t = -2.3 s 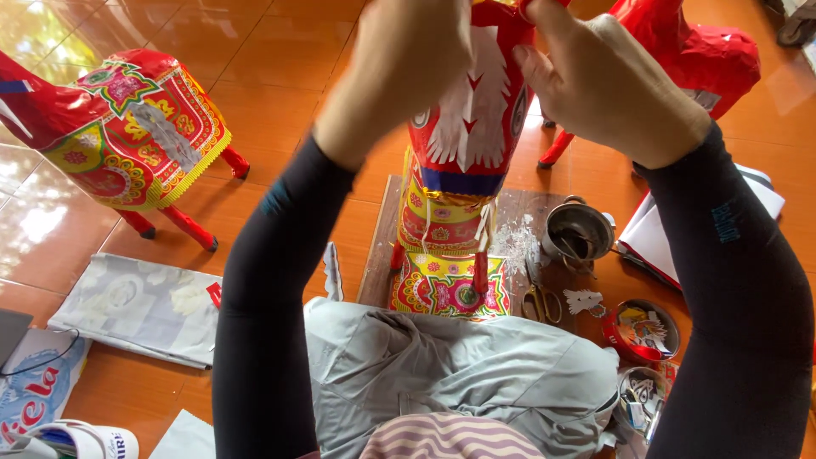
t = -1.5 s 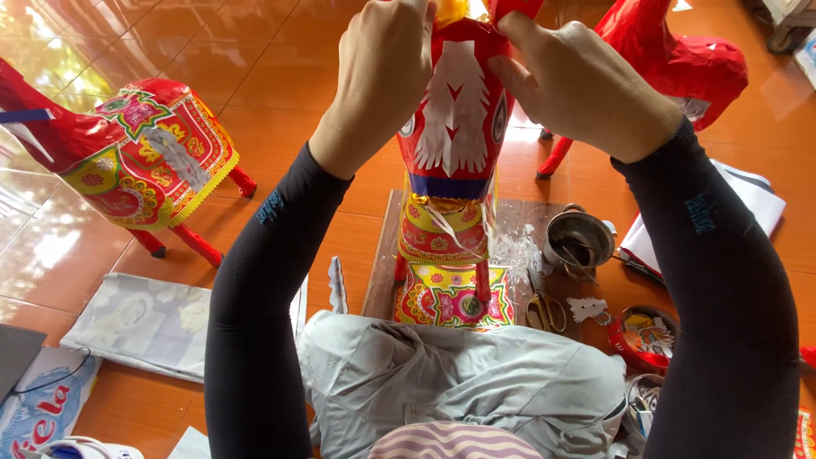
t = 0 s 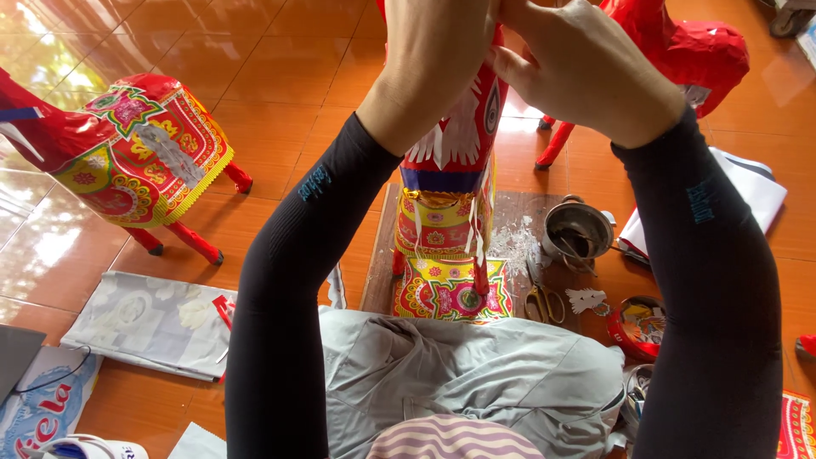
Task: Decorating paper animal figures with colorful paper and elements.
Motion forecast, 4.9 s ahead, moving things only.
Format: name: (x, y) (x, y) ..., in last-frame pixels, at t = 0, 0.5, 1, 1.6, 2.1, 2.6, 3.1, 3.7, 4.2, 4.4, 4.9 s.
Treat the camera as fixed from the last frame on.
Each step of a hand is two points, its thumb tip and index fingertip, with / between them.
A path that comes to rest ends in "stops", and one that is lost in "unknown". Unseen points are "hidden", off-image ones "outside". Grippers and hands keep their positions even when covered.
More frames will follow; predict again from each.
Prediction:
decorated red paper horse: (446, 166) (426, 221) stops
orange paper flower: hidden hidden hidden hidden hidden (545, 328) (478, 345) (445, 315) (422, 326) (403, 319) (388, 302)
thin glue brush: (574, 251) (574, 251) (574, 251) (574, 251) (574, 251) hidden hidden hidden (550, 242) (547, 237) (450, 329)
right hand: (491, 54)/(482, 11) (653, 125)/(660, 104) (606, 288)/(601, 291) (642, 378)/(643, 378) (612, 327)/(611, 320) (543, 330)/(541, 331) (469, 349)/(481, 352) (611, 322)/(635, 306) (554, 259)/(555, 251) (562, 270)/(559, 258) (483, 363)/(473, 356)

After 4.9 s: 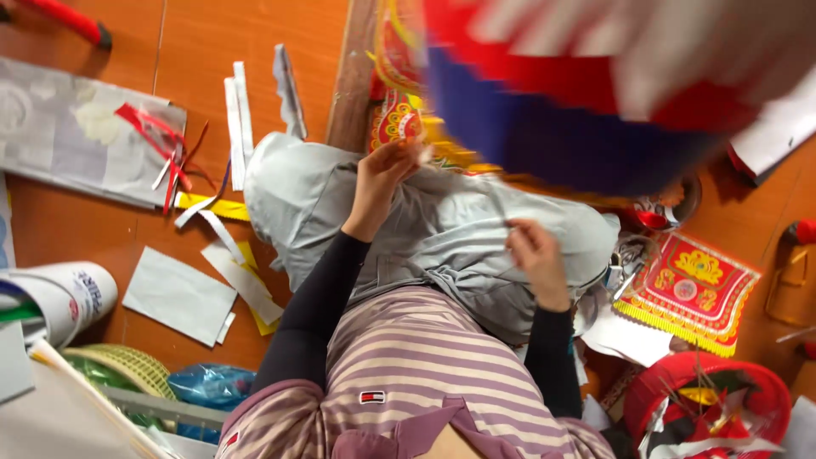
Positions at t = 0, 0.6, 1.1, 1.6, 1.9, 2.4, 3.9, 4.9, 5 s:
orange paper flower: (413, 148) (415, 155) (421, 154) (422, 154) (424, 146) hidden (542, 342) hidden hidden
thin glue brush: (491, 201) (450, 198) (456, 197) (451, 200) (467, 198) (494, 220) (735, 170) hidden hidden
left hand: (405, 157)/(406, 151) (400, 158)/(414, 150) (403, 156)/(417, 150) (407, 156)/(419, 148) (409, 157)/(421, 149) (415, 166)/(413, 161) (536, 326)/(591, 296) (449, 76)/outside unknown
right hand: (518, 232)/(508, 223) (483, 237)/(475, 219) (488, 230)/(485, 212) (481, 241)/(478, 223) (497, 238)/(492, 221) (505, 238)/(504, 222) (587, 346)/(547, 356) unknown

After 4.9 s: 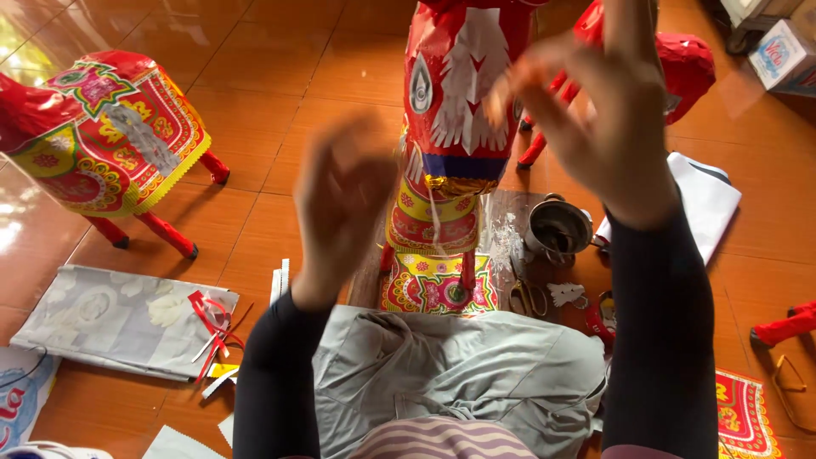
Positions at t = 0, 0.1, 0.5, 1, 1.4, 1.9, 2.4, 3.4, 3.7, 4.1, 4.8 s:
decorated red paper horse: (449, 153) (449, 153) (449, 153) (449, 153) (449, 153) (449, 153) (449, 153) (449, 153) (438, 169) (383, 195) (126, 132)
orange paper flower: (507, 92) (485, 25) (490, 22) (495, 20) (476, 25) (464, 31) (463, 31) hidden hidden hidden hidden
left hand: (398, 181)/(367, 127) (395, 94)/(343, 33) unknown
right hand: (514, 91)/(516, 86) (504, 35)/(513, 35) unknown

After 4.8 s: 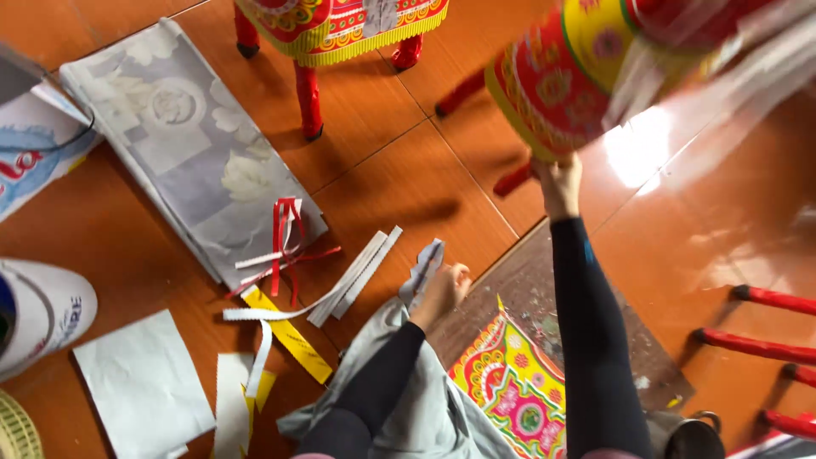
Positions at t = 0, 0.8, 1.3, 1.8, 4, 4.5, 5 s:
decorated red paper horse: (593, 64) (514, 33) (536, 52) stops
plain red paper horse: (771, 347) (771, 347) (771, 347) (771, 347) outside outside (751, 393)
left hand: (469, 277)/(464, 270) (468, 257)/(465, 248) (451, 275)/(460, 266) (478, 297)/(477, 296) (537, 385)/(548, 361) (496, 359)/(505, 356) (492, 349)/(495, 342)
right hand: (538, 150)/(541, 146) (491, 46)/(504, 35) (467, 185)/(495, 164) outside/(446, 442) outside (717, 359)/(732, 357) (630, 340)/(684, 338)

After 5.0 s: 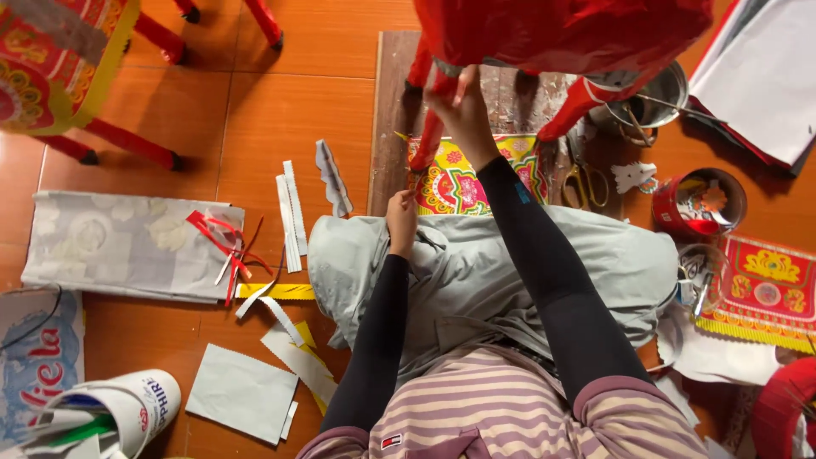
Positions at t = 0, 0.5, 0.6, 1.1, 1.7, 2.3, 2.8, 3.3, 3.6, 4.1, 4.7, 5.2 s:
plain red paper horse: (561, 32) (512, 54) (489, 53) (445, 62) outside stops
red saddle paper with yellow fringe: (766, 292) (766, 292) (766, 292) (766, 292) (766, 292) (766, 292) (791, 333) (786, 328) (801, 322) (768, 285) outside outside
left hand: (411, 197)/(411, 190) (423, 175)/(401, 154) (426, 175)/(405, 150) (421, 172)/(412, 162) (497, 282)/(509, 267) (512, 293)/(525, 284) (511, 293)/(525, 285) (508, 290)/(522, 283) (507, 288)/(520, 279) (513, 287)/(526, 279) (512, 285)/(528, 276) (523, 310)/(534, 291)
right hand: (429, 93)/(470, 48) (583, 178)/(586, 171) (582, 172)/(607, 143) (552, 127)/(565, 118) (683, 236)/(694, 230) (711, 324)/(727, 317) (694, 339)/(711, 338) (708, 328)/(719, 330) (729, 319)/(740, 324) (732, 312)/(744, 324) (751, 300)/(760, 311) (792, 283)/outside

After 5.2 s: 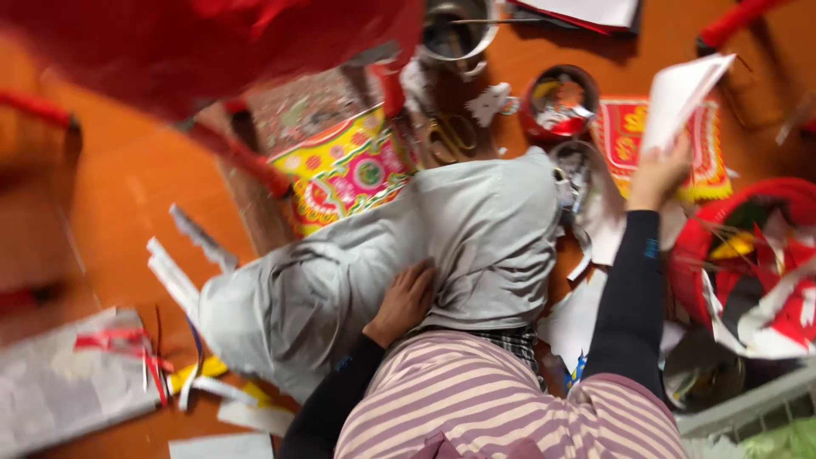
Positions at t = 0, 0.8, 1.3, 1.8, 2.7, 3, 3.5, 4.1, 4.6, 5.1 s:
thin glue brush: (473, 62) (473, 62) (473, 62) (473, 62) (480, 12) (469, 69) (349, 158) (342, 152) (360, 150) (433, 177)
plain red paper horse: (229, 45) (229, 45) (229, 45) (229, 45) (229, 45) (229, 45) (229, 45) (229, 45) (229, 45) (264, 70)
red saddle paper with yellow fringe: (680, 99) (349, 206) (352, 194) (342, 173) (341, 172) (340, 171) (341, 175) (339, 175) (342, 174) (322, 194)
left hand: (431, 291)/(433, 270) (307, 232)/(313, 228) (297, 223)/(285, 207) (295, 208)/(285, 196) (292, 218)/(271, 207) (354, 226)/(346, 206) (365, 228)/(351, 210) (360, 225)/(352, 211) (361, 225)/(354, 210) (250, 209)/(239, 201)
right hand: (656, 149)/(681, 127) (303, 267)/(303, 257) (416, 164)/(432, 150) (399, 157)/(385, 139) (484, 35)/(486, 38) (498, 87)/(495, 84) (385, 180)/(367, 167) (379, 177)/(363, 161) (389, 175)/(383, 165) (451, 215)/(451, 203)

